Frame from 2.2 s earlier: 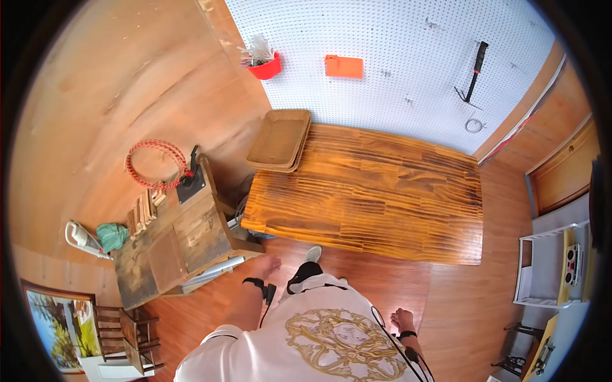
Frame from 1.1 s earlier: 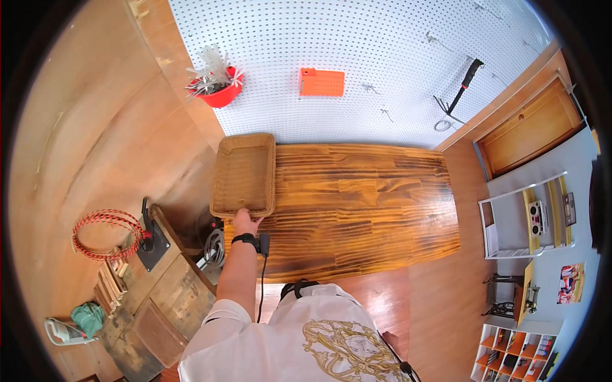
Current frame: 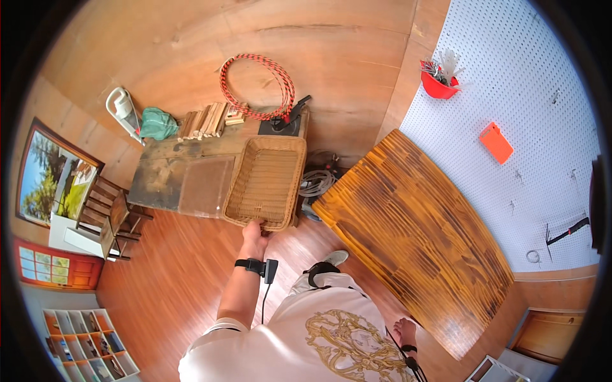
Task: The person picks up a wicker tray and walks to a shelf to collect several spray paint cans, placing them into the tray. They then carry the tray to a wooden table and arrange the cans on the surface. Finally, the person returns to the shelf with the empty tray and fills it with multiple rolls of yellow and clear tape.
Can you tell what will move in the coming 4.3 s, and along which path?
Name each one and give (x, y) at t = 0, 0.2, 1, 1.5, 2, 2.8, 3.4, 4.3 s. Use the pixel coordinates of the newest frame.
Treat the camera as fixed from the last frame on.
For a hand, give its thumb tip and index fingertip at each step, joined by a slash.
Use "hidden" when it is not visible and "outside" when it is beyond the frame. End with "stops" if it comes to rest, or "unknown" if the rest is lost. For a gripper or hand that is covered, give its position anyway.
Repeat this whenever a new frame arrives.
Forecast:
brown wicker tray: (265, 181) (259, 177) (260, 177) (254, 167) (363, 146) (433, 344) outside outside
left hand: (262, 218)/(262, 213) (257, 214)/(259, 209) (251, 213)/(255, 220) (234, 195)/(236, 194) (306, 164)/(304, 166) (423, 313)/(424, 309) outside outside
right hand: (401, 320)/(399, 323) (393, 318)/(392, 321) (387, 318)/(386, 322) (395, 313)/(392, 315) (385, 322)/(382, 323) (302, 364)/(300, 360) (273, 342)/(269, 339) outside

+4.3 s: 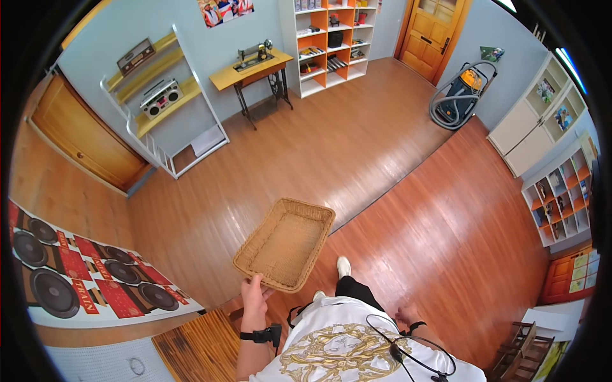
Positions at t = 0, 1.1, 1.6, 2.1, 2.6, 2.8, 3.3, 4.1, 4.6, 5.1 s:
brown wicker tray: (285, 244) (303, 153) (299, 124) (293, 104) (288, 82) (287, 74) (278, 63) (276, 70) (277, 58) (277, 58)
left hand: (260, 274)/(258, 271) (282, 165)/(271, 170) (282, 128)/(274, 132) (277, 108)/(272, 111) (273, 86)/(271, 88) (272, 77)/(271, 78) (264, 64)/(264, 65) (258, 72)/(257, 75) (263, 64)/(260, 66) (263, 65)/(261, 67)
right hand: (398, 307)/(396, 311) (397, 215)/(396, 219) (380, 194)/(378, 197) (368, 159)/(368, 162) (353, 115)/(353, 118) (348, 98)/(348, 101) (341, 102)/(340, 105) (340, 80)/(340, 82) (313, 29)/(314, 30) (293, 9)/(299, 7)

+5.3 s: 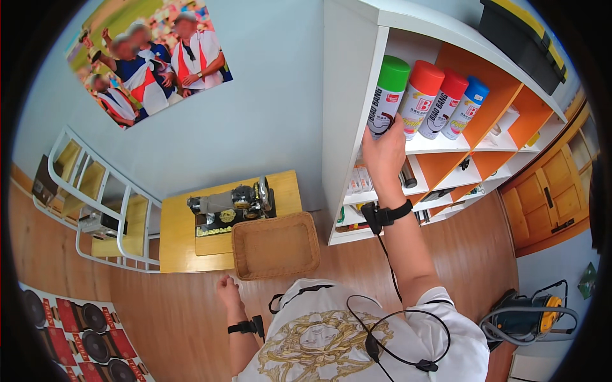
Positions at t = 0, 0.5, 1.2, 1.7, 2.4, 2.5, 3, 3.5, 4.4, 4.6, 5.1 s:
green-capped spray can: (386, 95) (414, 129) (262, 234) (253, 243) (252, 240) (249, 239) (246, 236) (247, 239) stops
orange-capped spray can: (418, 99) (418, 99) (418, 99) (418, 99) (418, 99) (418, 99) (418, 99) (418, 102) (405, 208) (339, 225) (273, 241)
left hand: (229, 278)/(228, 275) (229, 272)/(229, 270) (282, 249)/(270, 234) (263, 250)/(251, 246) (263, 248)/(248, 245) (260, 249)/(246, 244) (256, 250)/(238, 240) (252, 256)/(232, 248) (250, 265)/(243, 259) (257, 263)/(251, 258) (249, 278)/(243, 272)
right hand: (363, 125)/(397, 116) (378, 150)/(405, 145) (278, 260)/(286, 241) (356, 274)/(367, 270) (364, 272)/(371, 271) (364, 271)/(372, 271) (372, 231)/(377, 228) (399, 129)/(428, 124) (374, 214)/(394, 195) (322, 247)/(335, 224) (274, 261)/(288, 246)

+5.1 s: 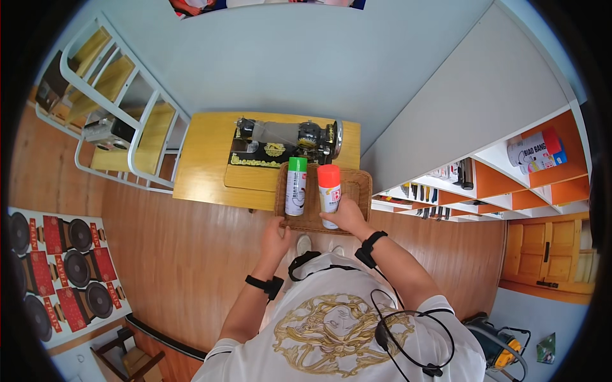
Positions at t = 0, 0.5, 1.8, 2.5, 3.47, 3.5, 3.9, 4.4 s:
orange-capped spray can: (330, 194) (321, 190) stops
red-capped spray can: (534, 149) (534, 149) (534, 149) (533, 148) (355, 198) (352, 198) (337, 193) (336, 192)
left hand: (288, 228)/(282, 218) (270, 235)/(266, 227) (306, 209)/(302, 200) (310, 221)/(303, 215) (283, 220)/(278, 212) (280, 221)/(276, 214) (262, 235)/(257, 228) (268, 233)/(262, 227)
right hand: (323, 215)/(339, 202) (309, 205)/(326, 202) (498, 172)/(499, 171) (515, 147)/(522, 153) (346, 217)/(360, 204) (343, 216)/(358, 204) (327, 208)/(343, 200) (325, 208)/(340, 198)

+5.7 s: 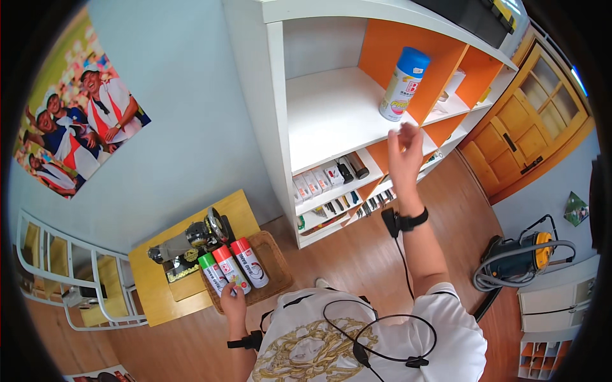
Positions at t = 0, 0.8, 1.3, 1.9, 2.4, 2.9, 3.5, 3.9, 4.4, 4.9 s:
brown wicker tray: (251, 273) (251, 273) (251, 273) (251, 273) (249, 274) (256, 270) (263, 288) (258, 322) outside outside
blue-capped spray can: (404, 84) (419, 143) (276, 246) (261, 255) stops
left hand: (239, 288)/(233, 284) (232, 307)/(227, 305) (221, 302)/(216, 299) (215, 315)/(210, 312) (216, 301)/(207, 297) (225, 299)/(220, 291) (252, 327)/(244, 321) (271, 364)/(260, 361) outside outside
right hand: (384, 138)/(398, 131) (401, 147)/(426, 134) (279, 262)/(290, 242) (265, 263)/(280, 252) (284, 255)/(290, 248) (296, 261)/(294, 255) (293, 263)/(289, 260) (271, 279)/(269, 279) (237, 343)/(237, 342) outside

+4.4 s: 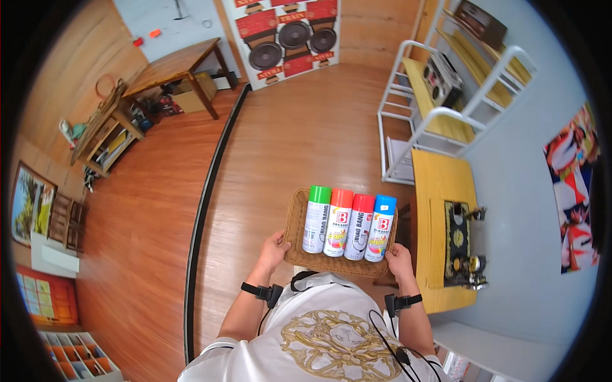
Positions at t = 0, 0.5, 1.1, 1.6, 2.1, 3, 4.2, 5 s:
brown wicker tray: (341, 234) (252, 199) (196, 183) (180, 154) (150, 143) (143, 104) (136, 90) (139, 81)
left hand: (289, 245)/(290, 232) (218, 229)/(216, 218) (178, 222)/(175, 215) (163, 188)/(162, 184) (136, 173)/(136, 170) (130, 125)/(130, 125) (122, 107)/(123, 107) (126, 94)/(128, 93)
right hand: (386, 254)/(386, 253) (306, 202)/(304, 200) (236, 162)/(237, 163) (216, 133)/(218, 133) (178, 125)/(178, 126) (165, 91)/(164, 92) (156, 78)/(157, 79) (153, 75)/(153, 75)

